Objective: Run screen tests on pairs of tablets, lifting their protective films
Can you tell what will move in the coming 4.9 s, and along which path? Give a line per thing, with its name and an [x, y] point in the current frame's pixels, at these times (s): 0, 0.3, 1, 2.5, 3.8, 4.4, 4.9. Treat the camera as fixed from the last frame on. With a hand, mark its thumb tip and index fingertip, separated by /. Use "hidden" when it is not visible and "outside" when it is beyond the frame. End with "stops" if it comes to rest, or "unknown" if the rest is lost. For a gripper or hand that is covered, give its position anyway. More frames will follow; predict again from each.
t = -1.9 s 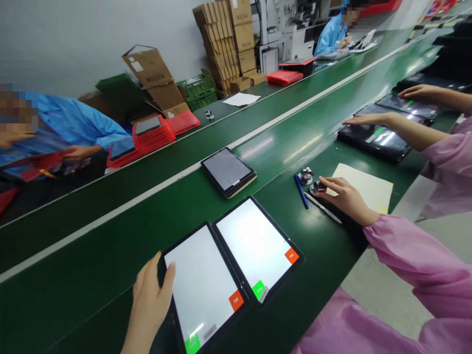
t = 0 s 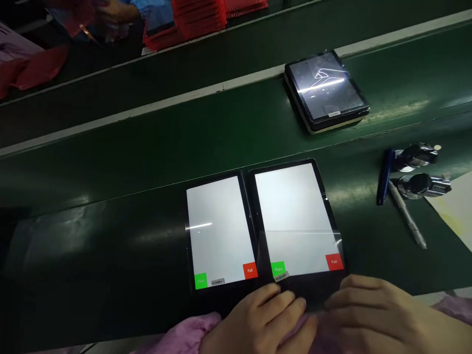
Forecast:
clear protective film with label: [220, 232] [220, 232] [220, 232] [220, 232] [222, 231] [203, 182] [174, 179]
clear protective film with label: [302, 275] [286, 286] [286, 214] [280, 150] [280, 155] [304, 217] [304, 217]
right hand: [362, 349]/[334, 347] [339, 346]/[325, 341] [309, 204]/[312, 207] [302, 141]/[308, 143] [311, 135]/[317, 142] [304, 294]/[277, 285] [257, 254]/[247, 246]

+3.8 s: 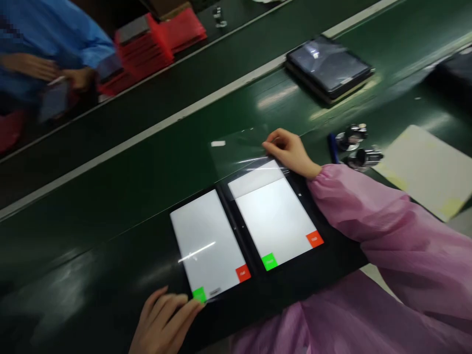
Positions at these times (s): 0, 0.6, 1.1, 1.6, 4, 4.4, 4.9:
clear protective film with label: [209, 248] [175, 206] [145, 210] [148, 232] outside [171, 351] [187, 251]
clear protective film with label: [247, 162] [276, 214] stops
left hand: [183, 312]/[199, 308] [119, 199]/[124, 207] [88, 207]/[92, 212] [85, 291]/[98, 293] outside outside [125, 269]/[141, 263]
right hand: [258, 141]/[269, 144] [278, 282]/[255, 282] [232, 260]/[224, 255] [196, 198]/[216, 208] [234, 334]/[221, 319] [264, 313]/[244, 312] [239, 293]/[236, 288]

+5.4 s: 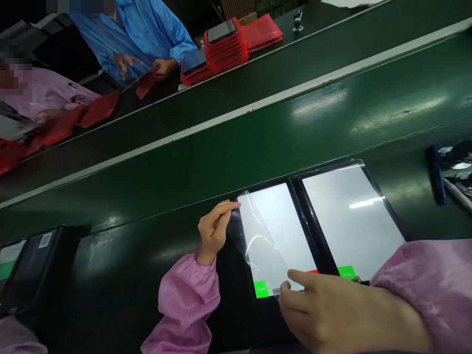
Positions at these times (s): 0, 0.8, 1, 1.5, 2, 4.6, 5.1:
clear protective film with label: [258, 239] [257, 157] [260, 153] [260, 160] [276, 241] stops
left hand: [226, 210]/[238, 207] [198, 208]/[227, 187] [203, 217]/[229, 193] [205, 219]/[227, 192] [241, 244]/[235, 217] [266, 199]/[261, 189] [264, 198]/[258, 186]
right hand: [289, 323]/[296, 315] [279, 149]/[283, 150] [281, 142]/[284, 143] [281, 153]/[288, 156] [329, 322]/[298, 298] unknown

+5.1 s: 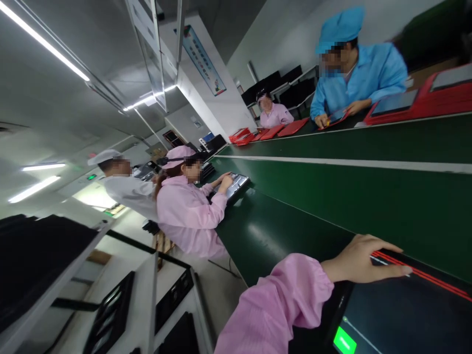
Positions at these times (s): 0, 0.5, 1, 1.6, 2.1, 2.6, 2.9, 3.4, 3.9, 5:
black tablet: [406, 315] [406, 315] [406, 315] [406, 315] [406, 315] [406, 315] [406, 315] [406, 315] [396, 331] [385, 331]
clear protective film with label: [406, 315] [406, 315] [406, 315] [406, 315] [406, 315] [406, 315] [406, 315] [406, 315] [392, 329] [384, 331]
left hand: [407, 275]/[407, 257] [389, 253]/[383, 240] [347, 331]/[338, 283] [355, 281]/[352, 264] [387, 285]/[388, 277] [375, 267]/[380, 259] [375, 266]/[381, 260] [360, 246]/[351, 235] [377, 249]/[365, 232] outside

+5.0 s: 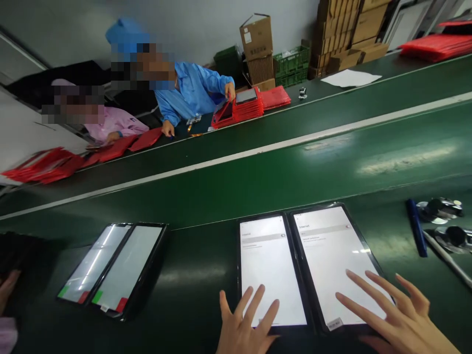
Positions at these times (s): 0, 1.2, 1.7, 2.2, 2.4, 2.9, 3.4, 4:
black tablet: [271, 271] [283, 166] stops
black tablet: [342, 265] [326, 155] stops
clear protective film with label: [271, 271] [282, 165] stops
clear protective film with label: [342, 265] [326, 154] stops
black tablet: [94, 262] [132, 266] [134, 278] [221, 286] [250, 275] [256, 276] [267, 270] [268, 270]
black tablet: [130, 267] [183, 262] [190, 266] [285, 269] [305, 260] [310, 259] [332, 257] [339, 258]
clear protective film with label: [94, 262] [132, 266] [134, 278] [221, 286] [250, 275] [256, 276] [267, 270] [268, 270]
clear protective film with label: [130, 267] [175, 265] [181, 273] [287, 275] [313, 264] [320, 261] [334, 258] [341, 265]
left hand: [267, 322]/[274, 302] [128, 243]/[121, 249] [137, 248]/[132, 249] [215, 267]/[204, 255] [235, 258]/[218, 248] [240, 262]/[224, 250] [252, 258]/[234, 241] [255, 256]/[231, 230]

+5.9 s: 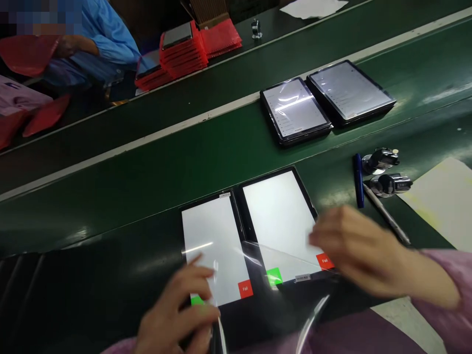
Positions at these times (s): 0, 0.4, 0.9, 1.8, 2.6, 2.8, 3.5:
clear protective film with label: [215, 252] [215, 252] [215, 252] [215, 252] hidden hidden [193, 259]
clear protective film with label: [277, 295] [279, 229] [265, 177] [265, 170] [285, 215] [290, 226] [290, 226]
left hand: [201, 304]/[213, 322] [237, 196]/[243, 198] [179, 243]/[174, 225] [220, 199]/[218, 203] unknown
right hand: [322, 250]/[299, 247] [326, 281]/[313, 279] [274, 157]/[282, 156] [274, 159]/[283, 154] unknown

